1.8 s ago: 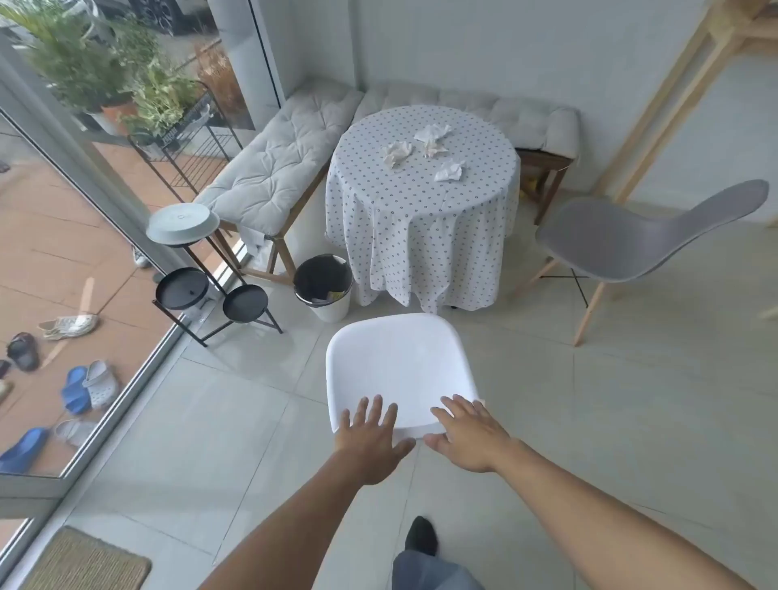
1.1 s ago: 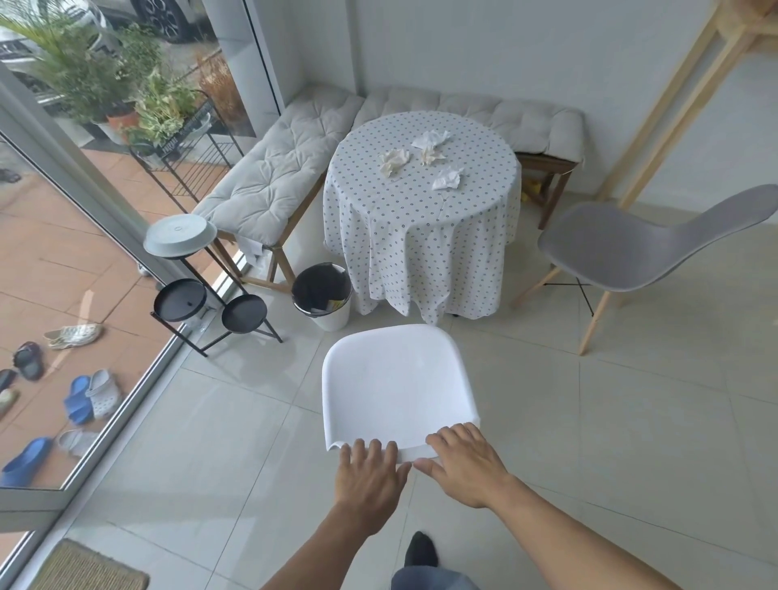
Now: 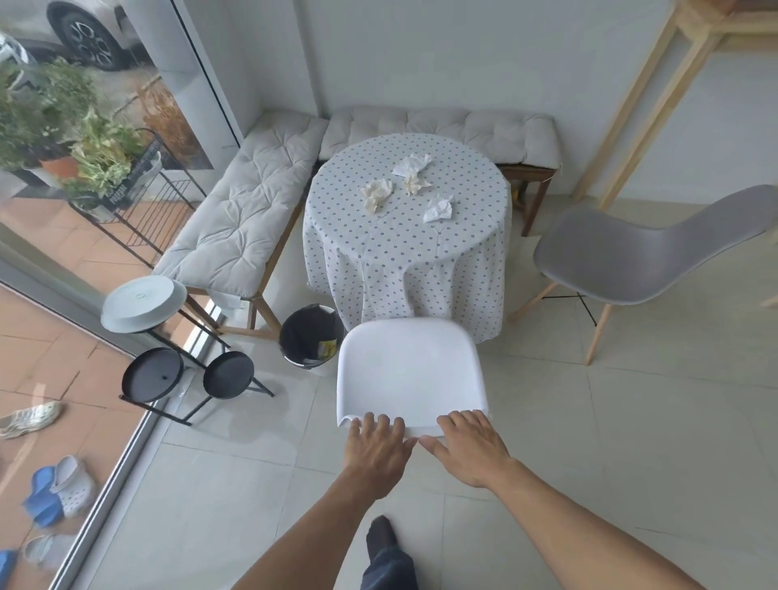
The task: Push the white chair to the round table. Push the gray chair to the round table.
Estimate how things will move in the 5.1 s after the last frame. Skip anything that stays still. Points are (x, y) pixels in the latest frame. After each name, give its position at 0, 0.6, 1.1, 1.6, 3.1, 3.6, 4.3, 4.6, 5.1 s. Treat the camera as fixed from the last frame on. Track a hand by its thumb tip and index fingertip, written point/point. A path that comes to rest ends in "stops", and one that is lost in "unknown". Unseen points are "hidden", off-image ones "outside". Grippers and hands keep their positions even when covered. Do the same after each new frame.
white chair: (411, 375) (405, 323) (403, 312) (430, 320) stops
gray chair: (626, 255) (626, 255) (626, 255) (626, 255) (626, 255) (626, 255) (626, 255) (625, 249) (610, 240)
left hand: (404, 445)/(392, 435) (392, 356)/(380, 354) (387, 335)/(377, 330) (430, 304)/(420, 282) (721, 181)/(698, 162) (712, 173)/(680, 161) (775, 209)/(733, 204) outside/(746, 214) (764, 191)/(742, 208)
right hand: (424, 435)/(446, 431) (412, 354)/(427, 353) (404, 337)/(419, 334) (454, 315)/(474, 302) (761, 185)/(763, 175) (741, 174)/(724, 166) outside/(753, 200) outside/(754, 207) (758, 190)/(741, 192)

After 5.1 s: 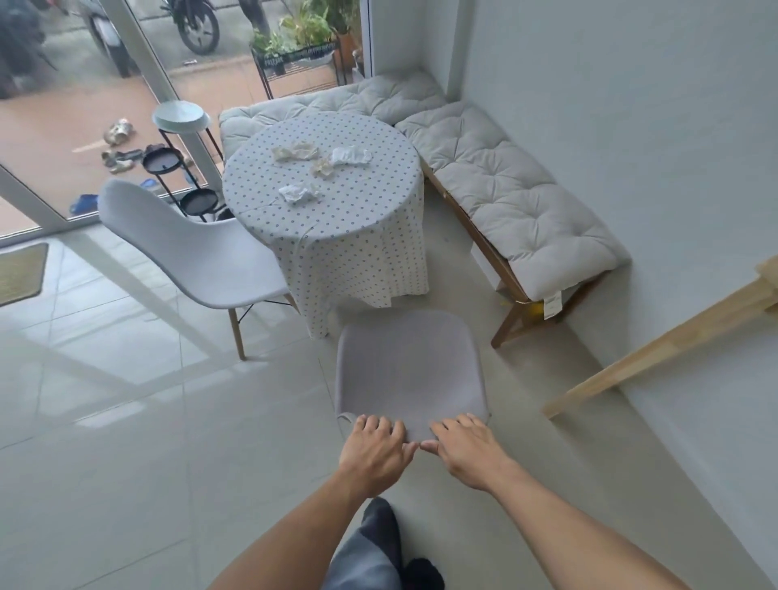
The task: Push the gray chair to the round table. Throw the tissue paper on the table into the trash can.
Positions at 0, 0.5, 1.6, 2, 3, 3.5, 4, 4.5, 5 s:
gray chair: (410, 371) (398, 317) (392, 285) (392, 285) (392, 285) (392, 285) (392, 285) hidden hidden
small white tissue: (295, 193) (295, 193) (295, 193) (295, 193) (295, 193) (299, 188) (320, 162) (296, 168) (245, 149)
large white tissue: (350, 156) (350, 156) (350, 156) (350, 156) (350, 156) (350, 156) (346, 153) (330, 154) (288, 140)
left hand: (414, 440)/(392, 431) (419, 346)/(396, 350) (396, 266)/(372, 264) (337, 233)/(316, 226) (297, 176)/(289, 165) (297, 185)/(302, 186) (325, 168)/(332, 161) (289, 163)/(293, 164) (240, 148)/(245, 147)
right hand: (425, 439)/(441, 434) (425, 343)/(436, 341) (419, 259)/(421, 242) (362, 230)/(369, 210) (320, 159)/(333, 150) (332, 154)/(344, 147) (340, 152)/(352, 146) (333, 154)/(331, 150) (293, 138)/(292, 138)

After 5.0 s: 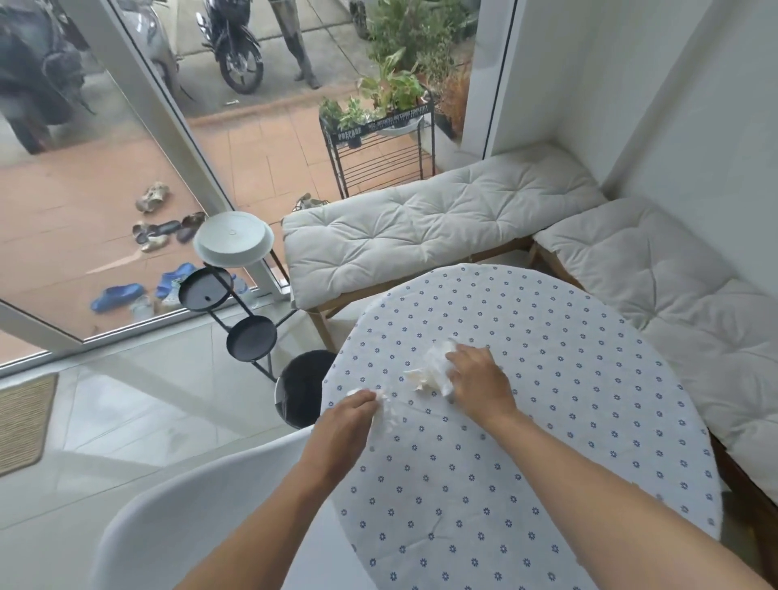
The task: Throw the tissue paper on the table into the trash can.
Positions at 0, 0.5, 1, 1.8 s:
small white tissue: (374, 411) (272, 378) (237, 367) (298, 396)
large white tissue: (441, 362) (385, 374) (280, 351) (306, 404)
large beige tissue: (425, 378) (390, 386) (284, 370) hidden
left hand: (368, 415)/(376, 413) (258, 384)/(267, 380) (224, 366)/(235, 363) (289, 389)/(301, 375)
right hand: (458, 371)/(452, 363) (397, 382)/(388, 363) (293, 358)/(285, 348) (308, 403)/(322, 384)

